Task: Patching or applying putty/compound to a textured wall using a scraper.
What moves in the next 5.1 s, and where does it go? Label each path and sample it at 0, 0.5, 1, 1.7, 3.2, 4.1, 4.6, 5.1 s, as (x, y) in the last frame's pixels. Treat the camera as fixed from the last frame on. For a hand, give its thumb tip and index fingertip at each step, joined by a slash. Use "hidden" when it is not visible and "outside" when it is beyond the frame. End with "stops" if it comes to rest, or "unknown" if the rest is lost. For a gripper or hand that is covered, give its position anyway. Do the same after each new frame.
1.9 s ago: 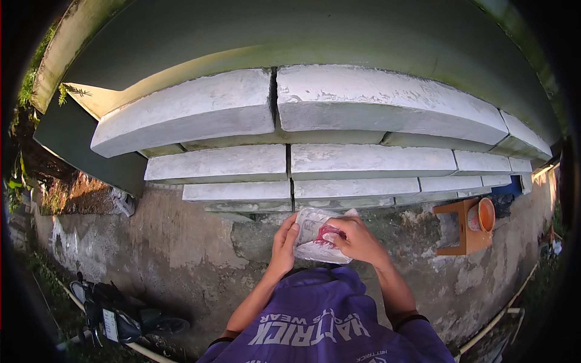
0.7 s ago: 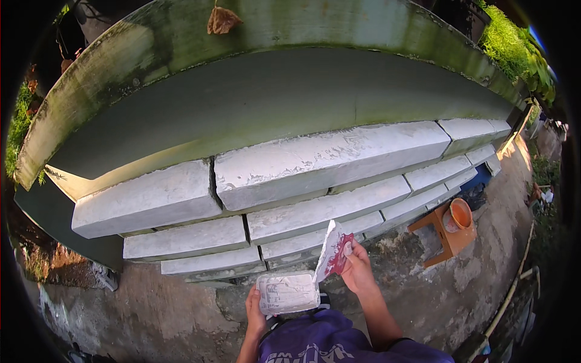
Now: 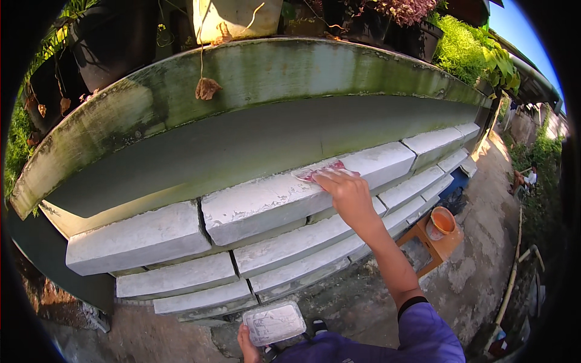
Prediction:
red plastic scraper: (323, 172) (345, 182) (350, 173) (342, 191) (319, 186) (326, 173) (332, 163) (332, 165)
left hand: (243, 326)/(247, 322) (242, 331)/(242, 326) (239, 329)/(246, 326) (234, 332)/(241, 327) (238, 337)/(248, 332) stops
right hand: (331, 185)/(322, 176) (361, 195)/(346, 184) (361, 186)/(346, 175) (359, 200)/(339, 191) (340, 201)/(324, 190) (337, 191)/(324, 180) (346, 172)/(333, 164) (349, 170)/(332, 164)

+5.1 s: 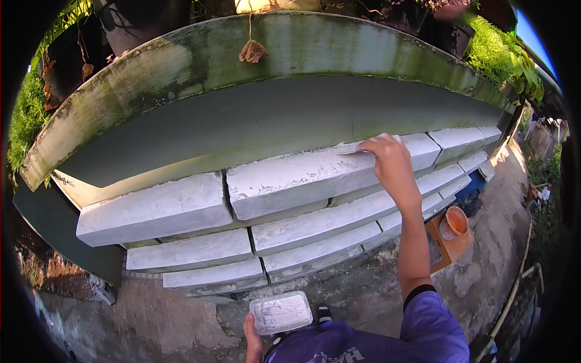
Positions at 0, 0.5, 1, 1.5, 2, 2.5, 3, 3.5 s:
red plastic scraper: (363, 148) (368, 145) (357, 148) (364, 160) (366, 149) (364, 146) (360, 143) (358, 164)
right hand: (380, 155)/(364, 147) (383, 155)/(370, 145) (371, 160)/(357, 149) (381, 171)/(366, 160) (386, 164)/(369, 149) (376, 162)/(361, 152) (361, 163)/(352, 154) (371, 178)/(356, 167)

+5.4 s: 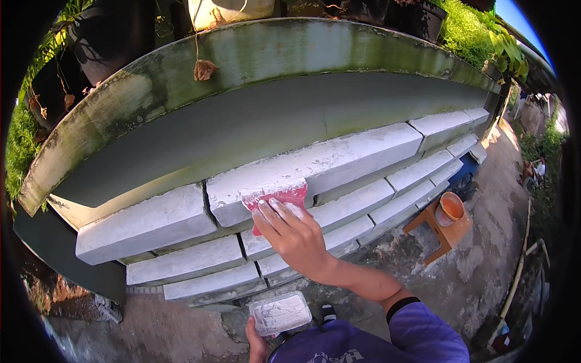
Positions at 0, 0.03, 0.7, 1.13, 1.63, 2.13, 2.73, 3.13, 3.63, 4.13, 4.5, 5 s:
red plastic scraper: (275, 198) (273, 198) (229, 204) (311, 158) (312, 159) (329, 156) (303, 174) (307, 170) (316, 168) (314, 168) (314, 161) (318, 165)
left hand: (249, 318)/(262, 315) (248, 318)/(262, 315) (242, 325)/(256, 322) (238, 325)/(253, 322) (248, 321)/(263, 319) (246, 322)/(261, 320) (244, 321)/(259, 319) (243, 321)/(258, 319) (243, 321)/(258, 319) (245, 320)/(259, 319) (247, 320)/(260, 318) (250, 320)/(264, 319)
right hand: (271, 229)/(259, 214) (275, 225)/(263, 211) (230, 228)/(216, 214) (318, 173)/(307, 160) (316, 185)/(308, 173) (342, 172)/(327, 159) (314, 182)/(304, 179) (313, 181)/(303, 174) (320, 180)/(310, 173) (323, 182)/(312, 176) (325, 171)/(315, 165) (322, 177)/(312, 172)

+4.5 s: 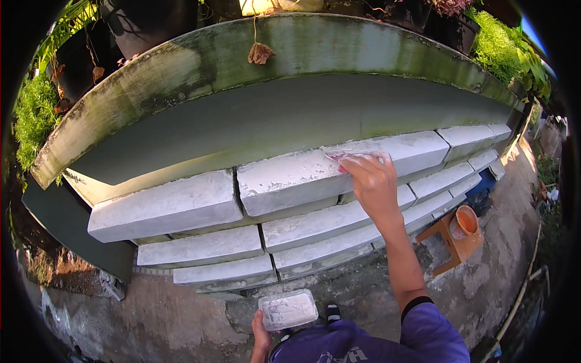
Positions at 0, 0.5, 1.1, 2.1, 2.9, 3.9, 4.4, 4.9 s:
clear plastic tray of white putty: (288, 309) (291, 309) (313, 282) (339, 277) (325, 303) (321, 308) stops
red plastic scraper: (347, 159) (350, 163) (340, 258) (348, 259) (334, 304) (329, 319) (325, 315) (326, 314)
left hand: (256, 312)/(270, 311) (260, 312)/(273, 312) (283, 291)/(287, 282) (314, 285)/(308, 275) (302, 306)/(298, 293) (294, 314)/(291, 300) stops
right hand: (357, 170)/(348, 163) (353, 176)/(345, 170) (351, 251)/(343, 243) (351, 261)/(346, 258) (337, 301)/(330, 298) (335, 315)/(326, 313) (330, 312)/(323, 308) (331, 307)/(321, 305)

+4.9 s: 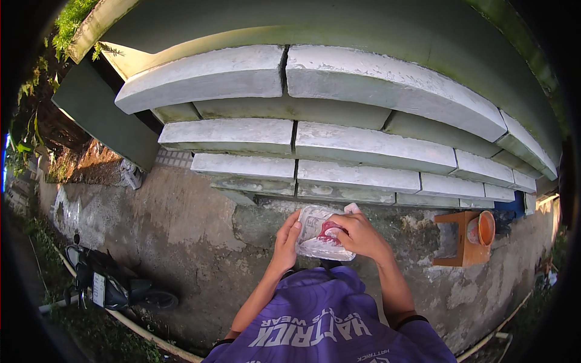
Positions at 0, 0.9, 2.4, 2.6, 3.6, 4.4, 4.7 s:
clear plastic tray of white putty: (325, 233) (327, 230) (312, 238) (313, 237) (312, 238) stops
red plastic scraper: (330, 238) (334, 232) (439, 100) (451, 80) (425, 84) (430, 79) (423, 103)
left hand: (297, 223)/(303, 212) (301, 220)/(305, 211) (280, 228)/(289, 224) (280, 227)/(290, 224) (281, 227)/(291, 225) (282, 231)/(293, 228) (279, 233)/(289, 230)
right hand: (338, 233)/(329, 225) (338, 224)/(334, 219) (456, 113)/(441, 96) (460, 100)/(447, 82) (442, 98)/(428, 84) (442, 99)/(430, 81) (440, 117)/(427, 101)

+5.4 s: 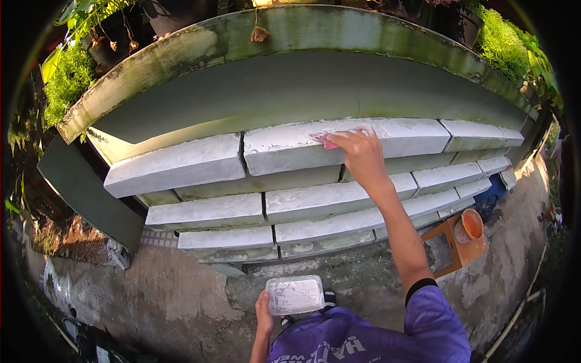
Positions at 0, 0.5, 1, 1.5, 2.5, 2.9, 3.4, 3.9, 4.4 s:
clear plastic tray of white putty: (295, 295) (294, 296) (291, 296) (290, 296) (286, 295) (287, 293) (326, 259) (338, 249) (340, 257)
red plastic scraper: (332, 139) (335, 143) (322, 142) (315, 141) (380, 140) (381, 193) (348, 249) (347, 236) (345, 260)
left hand: (264, 294)/(273, 290) (263, 295)/(272, 290) (260, 296)/(271, 294) (258, 297)/(270, 297) (255, 295)/(266, 294) (258, 296)/(264, 293) (298, 263)/(298, 255) (316, 251)/(314, 242) (317, 259)/(314, 246)
right hand: (348, 146)/(334, 139) (351, 148)/(337, 142) (339, 152)/(323, 143) (332, 151)/(317, 141) (396, 151)/(379, 139) (396, 200)/(387, 194) (359, 252)/(353, 242) (361, 237)/(346, 227) (359, 257)/(343, 250)

